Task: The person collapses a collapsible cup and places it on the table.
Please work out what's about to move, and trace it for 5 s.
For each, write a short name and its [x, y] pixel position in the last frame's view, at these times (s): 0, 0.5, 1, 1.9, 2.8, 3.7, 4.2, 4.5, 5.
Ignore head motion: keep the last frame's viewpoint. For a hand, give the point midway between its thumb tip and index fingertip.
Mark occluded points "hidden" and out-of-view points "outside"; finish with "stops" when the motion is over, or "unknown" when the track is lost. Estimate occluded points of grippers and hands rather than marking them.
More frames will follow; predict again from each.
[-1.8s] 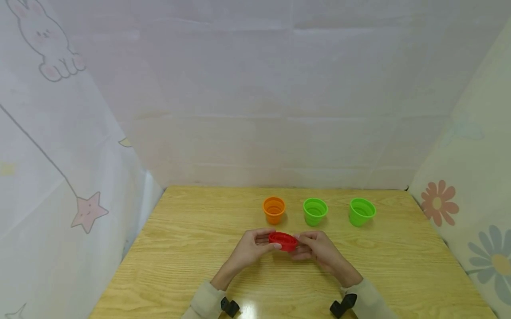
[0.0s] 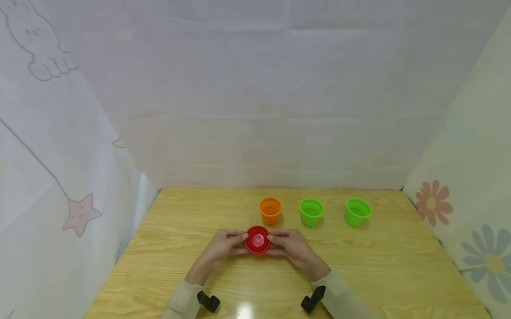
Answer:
red collapsible cup: [257, 239] [243, 233] [229, 225] [218, 216] stops
left hand: [244, 236] [228, 230] [214, 222] [202, 213] [206, 213] [208, 205] [238, 209] [247, 209] [258, 209]
right hand: [260, 237] [245, 231] [230, 224] [220, 215] [223, 214] [224, 207] [251, 195] [264, 198] [268, 208]

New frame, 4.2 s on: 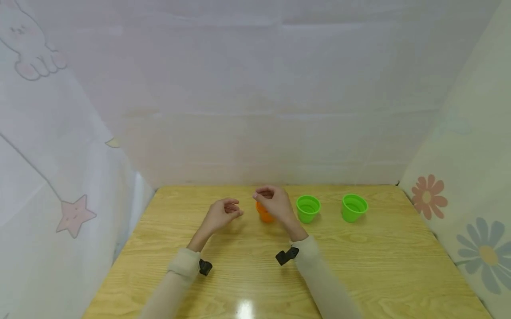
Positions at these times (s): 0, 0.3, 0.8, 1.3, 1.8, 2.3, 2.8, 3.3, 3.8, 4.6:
orange collapsible cup: [266, 210] [266, 210] [267, 207] [267, 207] [267, 208] [268, 214] [272, 224] [276, 237] [277, 242] [278, 246]
left hand: [235, 207] [244, 207] [255, 207] [257, 207] [256, 207] [257, 214] [261, 224] [267, 237] stops
right hand: [247, 193] [261, 196] [265, 206] [265, 207] [264, 208] [266, 213] [270, 224] [274, 236] stops

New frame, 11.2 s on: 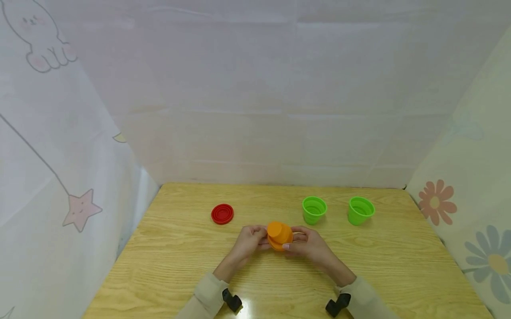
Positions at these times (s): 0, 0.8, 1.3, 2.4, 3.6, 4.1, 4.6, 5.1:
orange collapsible cup: [279, 236] [277, 252] [278, 244] [281, 247] [281, 251] [281, 250] [281, 247] [281, 244]
left hand: [264, 230] [269, 240] [265, 236] [270, 236] [272, 240] [270, 238] stops
right hand: [279, 237] [277, 247] [280, 239] [281, 236] [279, 240] [279, 238] stops

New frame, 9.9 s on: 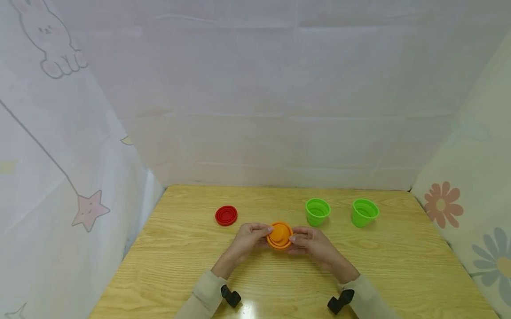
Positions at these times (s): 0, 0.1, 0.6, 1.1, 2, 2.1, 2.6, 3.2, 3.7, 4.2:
orange collapsible cup: [279, 236] [279, 242] [280, 248] [284, 237] [284, 246] stops
left hand: [267, 230] [267, 231] [270, 236] [269, 235] [274, 239] stops

